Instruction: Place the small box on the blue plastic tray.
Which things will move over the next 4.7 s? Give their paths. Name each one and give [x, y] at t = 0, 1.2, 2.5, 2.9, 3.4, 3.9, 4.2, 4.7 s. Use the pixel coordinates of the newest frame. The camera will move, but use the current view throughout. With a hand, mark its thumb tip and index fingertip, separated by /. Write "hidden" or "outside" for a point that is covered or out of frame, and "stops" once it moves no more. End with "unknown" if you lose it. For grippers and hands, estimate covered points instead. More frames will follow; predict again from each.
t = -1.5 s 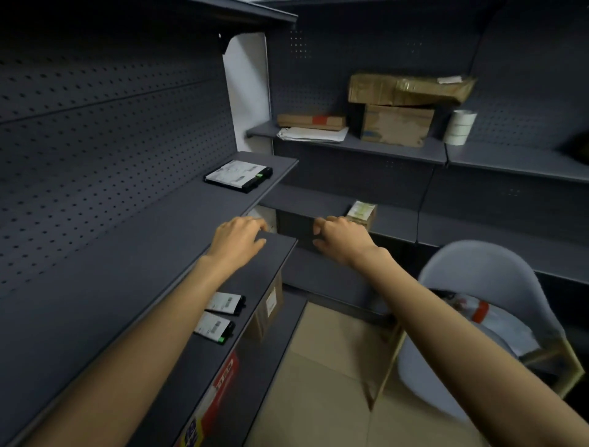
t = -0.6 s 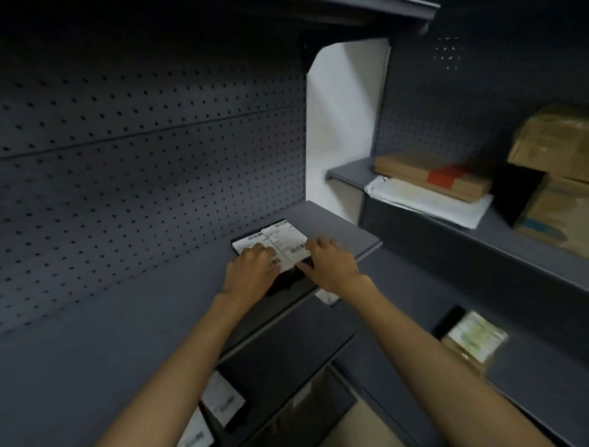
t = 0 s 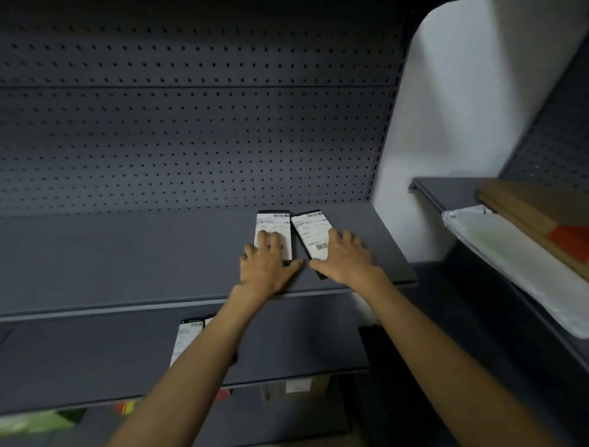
small black box with white label: [273, 237] outside outside outside outside outside outside outside
small black box with white label: [315, 237] outside outside outside outside outside outside outside
left hand: [302, 260]/[276, 236] outside outside outside outside outside outside outside
right hand: [308, 261]/[331, 232] outside outside outside outside outside outside outside

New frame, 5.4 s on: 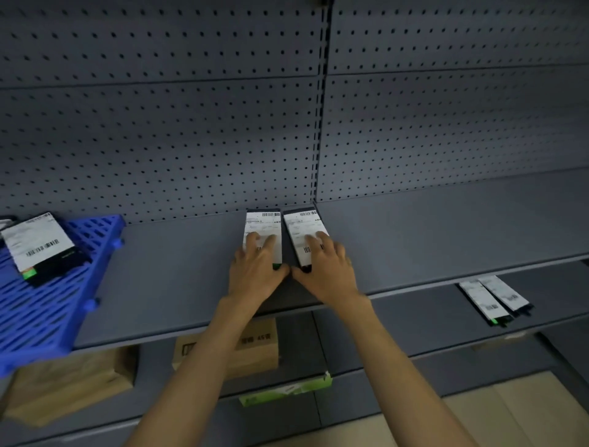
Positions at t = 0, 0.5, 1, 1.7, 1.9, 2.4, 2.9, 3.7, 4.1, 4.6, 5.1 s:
small black box with white label: [263, 237] [223, 229] [70, 256] outside outside outside stops
small black box with white label: [306, 236] [272, 222] [140, 240] [3, 239] [4, 232] [11, 235] stops
left hand: [288, 264]/[272, 235] [246, 253]/[230, 226] [104, 279]/[74, 253] outside outside outside [171, 323]/[182, 289] outside outside outside/[585, 330] [536, 322]/[523, 313]
right hand: [290, 266]/[309, 236] [268, 250]/[274, 219] [142, 274]/[136, 240] outside outside outside/[12, 247] [229, 345]/[245, 315] outside outside outside [572, 322]/[559, 315]

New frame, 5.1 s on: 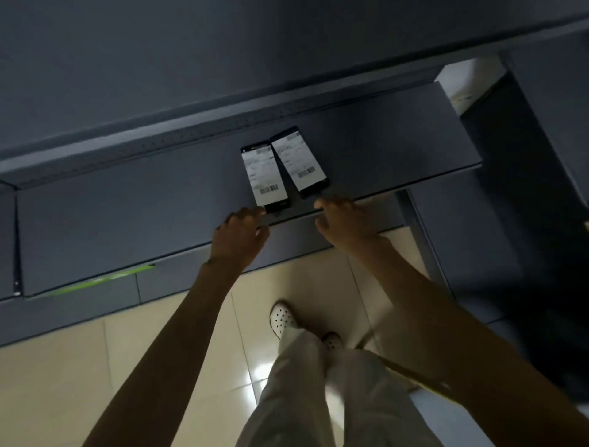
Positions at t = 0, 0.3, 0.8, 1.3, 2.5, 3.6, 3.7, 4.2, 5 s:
small black box with white label: [264, 176] [264, 176] [261, 177] [224, 206] hidden hidden hidden hidden hidden
small black box with white label: [299, 161] [299, 161] [296, 159] [267, 183] hidden hidden hidden hidden hidden
left hand: [264, 223]/[263, 208] [274, 225]/[265, 198] [291, 200]/[257, 178] [253, 230]/[216, 215] unknown
right hand: [322, 217]/[318, 205] [310, 206]/[310, 180] [295, 195]/[305, 157] [278, 217]/[277, 175] unknown

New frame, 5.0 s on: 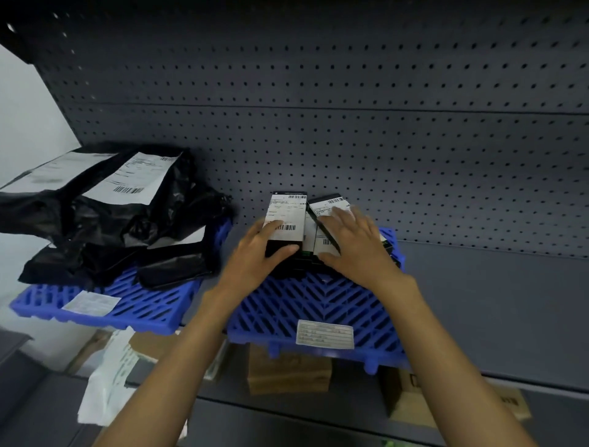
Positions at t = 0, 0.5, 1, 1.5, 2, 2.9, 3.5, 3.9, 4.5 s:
small black box with white label: [285, 221] [297, 222] [279, 226] [285, 223] [287, 222] [293, 224] [293, 224] [302, 219] [299, 222]
small black box with white label: [335, 219] [349, 226] [347, 228] [347, 228] [347, 228] [369, 231] [366, 232] [354, 229] [344, 227]
left hand: [294, 245]/[280, 219] [295, 245]/[290, 218] [270, 275]/[266, 227] [276, 272]/[272, 226] [274, 273]/[278, 227] [360, 269]/[346, 229] [363, 287]/[363, 242] [339, 258]/[324, 224] [306, 236]/[291, 224]
right hand: [318, 251]/[320, 212] [304, 260]/[308, 222] [303, 262]/[294, 224] [298, 257]/[302, 228] [298, 257]/[302, 221] [384, 266]/[385, 228] [387, 287]/[376, 236] [368, 279]/[356, 233] [342, 274]/[344, 228]

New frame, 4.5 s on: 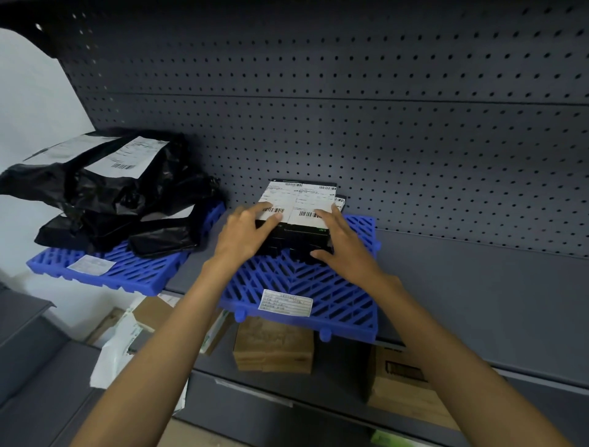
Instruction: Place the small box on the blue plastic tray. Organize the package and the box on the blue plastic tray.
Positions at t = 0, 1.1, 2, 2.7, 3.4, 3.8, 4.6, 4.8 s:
small black box with white label: [279, 205] [290, 205] stops
black plastic package with white label: [57, 166] [57, 166] [65, 154] [78, 162] [92, 171] [85, 170] [55, 170] [55, 170]
black plastic package with white label: [127, 173] [127, 173] [123, 169] [143, 165] [160, 152] [153, 160] stops
left hand: [279, 214]/[269, 205] [288, 253]/[282, 204] [45, 168]/[35, 140] [60, 182]/[59, 154] [89, 180]/[73, 154] [104, 215]/[45, 165] [36, 213]/outside [36, 210]/[2, 162]
right hand: [311, 253]/[316, 210] [335, 261]/[322, 211] [75, 178]/[90, 148] [111, 184]/[100, 155] [175, 166]/[140, 151] [104, 197]/[69, 152] [76, 201]/[36, 159] [80, 213]/[35, 159]

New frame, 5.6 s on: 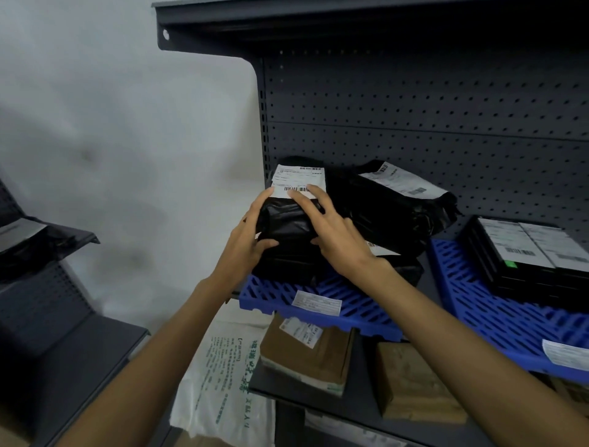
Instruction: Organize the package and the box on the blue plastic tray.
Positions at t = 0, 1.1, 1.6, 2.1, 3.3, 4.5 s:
black plastic package with white label: [294, 197] [296, 190] [287, 187] stops
black plastic package with white label: [400, 200] [400, 200] [410, 201] [399, 196] [397, 210] [367, 208]
left hand: [280, 236]/[269, 188] [299, 264]/[287, 205] [330, 216]/[331, 188] [430, 212]/[413, 187] [404, 251]/[400, 201] [353, 268]/[366, 208]
right hand: [326, 239]/[295, 189] [320, 229]/[291, 180] [368, 203]/[365, 168] [439, 209]/[427, 187] [419, 242]/[418, 189] [382, 270]/[394, 206]

